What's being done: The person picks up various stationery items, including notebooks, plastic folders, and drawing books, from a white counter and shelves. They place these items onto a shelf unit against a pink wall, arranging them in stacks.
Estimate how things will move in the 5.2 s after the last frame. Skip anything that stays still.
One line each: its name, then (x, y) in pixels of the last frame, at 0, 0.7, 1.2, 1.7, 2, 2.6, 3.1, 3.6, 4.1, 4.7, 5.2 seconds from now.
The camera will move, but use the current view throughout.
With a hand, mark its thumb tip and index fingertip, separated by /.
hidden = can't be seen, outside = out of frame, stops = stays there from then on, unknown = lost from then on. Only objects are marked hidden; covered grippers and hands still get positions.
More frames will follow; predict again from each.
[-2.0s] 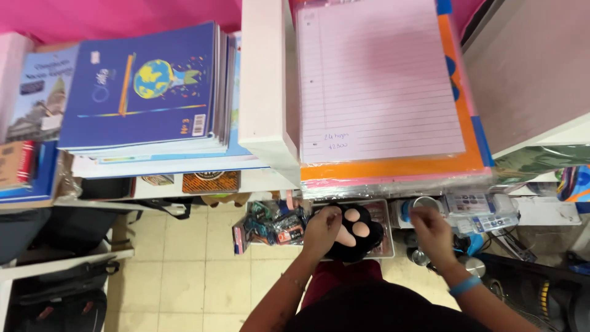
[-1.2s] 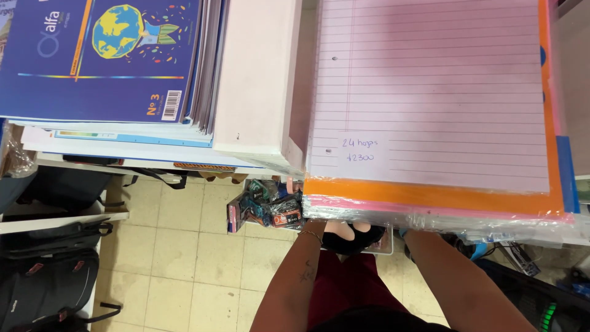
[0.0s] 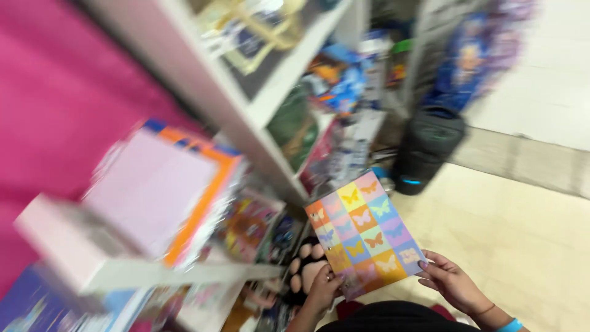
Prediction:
butterfly checkered notebook cover: (364, 235) outside outside outside outside hidden hidden hidden hidden hidden hidden
left hand: (343, 274)/(341, 265) outside outside outside outside unknown
right hand: (424, 265)/(417, 253) outside outside unknown

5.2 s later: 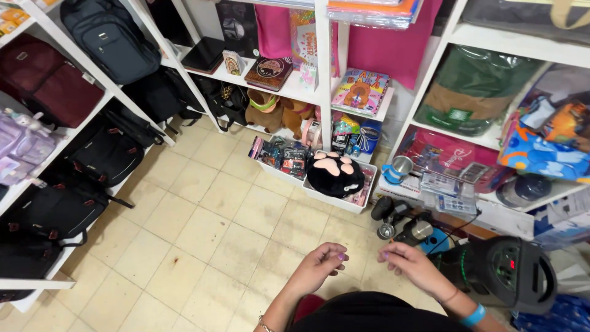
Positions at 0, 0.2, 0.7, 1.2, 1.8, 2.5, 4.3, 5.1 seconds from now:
capybara notebook cover: (360, 91) (360, 91) (360, 91) hidden hidden (384, 160) hidden hidden
left hand: (340, 259)/(344, 254) (335, 216)/(338, 214) (337, 122)/(337, 128) (338, 123)/(335, 126) (341, 124)/(336, 127) (355, 164)/(361, 166) unknown
right hand: (386, 257)/(378, 255) (365, 210)/(359, 212) (346, 136)/(347, 140) (361, 128)/(364, 128) (360, 147)/(363, 145) (380, 197)/(380, 203) unknown

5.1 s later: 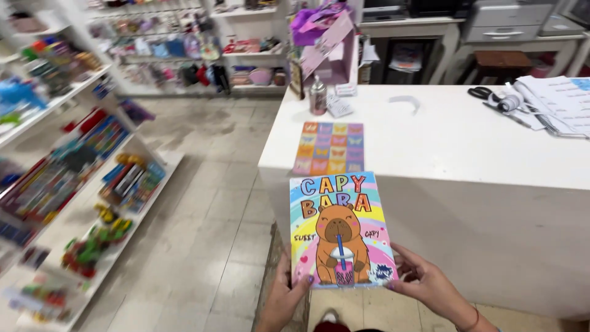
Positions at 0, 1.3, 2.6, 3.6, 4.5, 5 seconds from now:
capybara notebook cover: (339, 230) (325, 148) stops
left hand: (310, 277)/(287, 248) outside unknown
right hand: (389, 285)/(391, 242) outside unknown

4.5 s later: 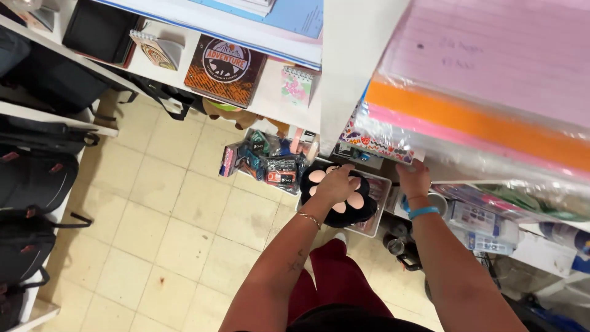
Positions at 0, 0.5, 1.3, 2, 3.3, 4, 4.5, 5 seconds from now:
white notebook cover with colorful abstract shapes: (376, 140) (369, 128) (394, 195) outside outside outside outside outside
left hand: (358, 177)/(352, 166) (349, 186)/(342, 178) (326, 214)/(323, 210) outside outside outside outside outside
right hand: (395, 162)/(407, 160) (402, 153)/(409, 158) (418, 245)/(419, 248) outside outside outside outside outside

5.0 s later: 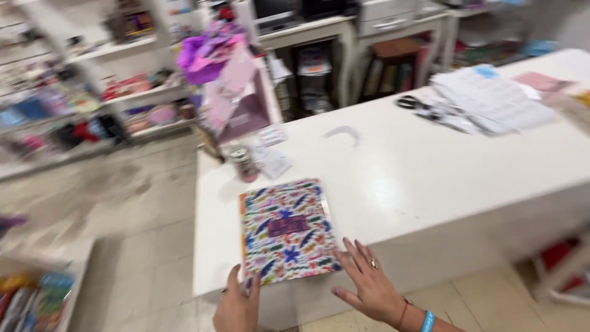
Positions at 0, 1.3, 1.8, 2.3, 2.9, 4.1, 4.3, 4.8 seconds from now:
left hand: (263, 277)/(242, 268) outside unknown

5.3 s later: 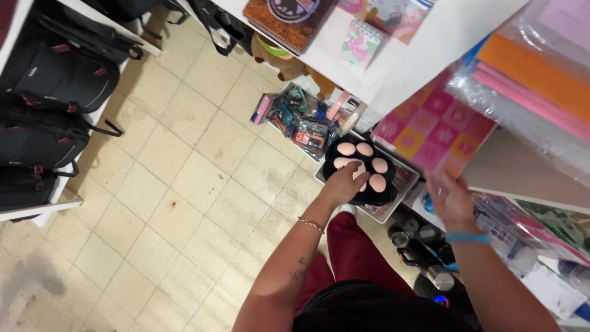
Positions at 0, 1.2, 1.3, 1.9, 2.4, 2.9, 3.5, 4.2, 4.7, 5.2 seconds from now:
pink and yellow flower notebook cover: (435, 124) outside outside outside outside outside outside outside outside outside
left hand: (367, 172)/(359, 164) outside outside outside outside outside outside outside outside outside
right hand: (443, 169)/(449, 165) outside outside outside outside outside outside outside outside outside

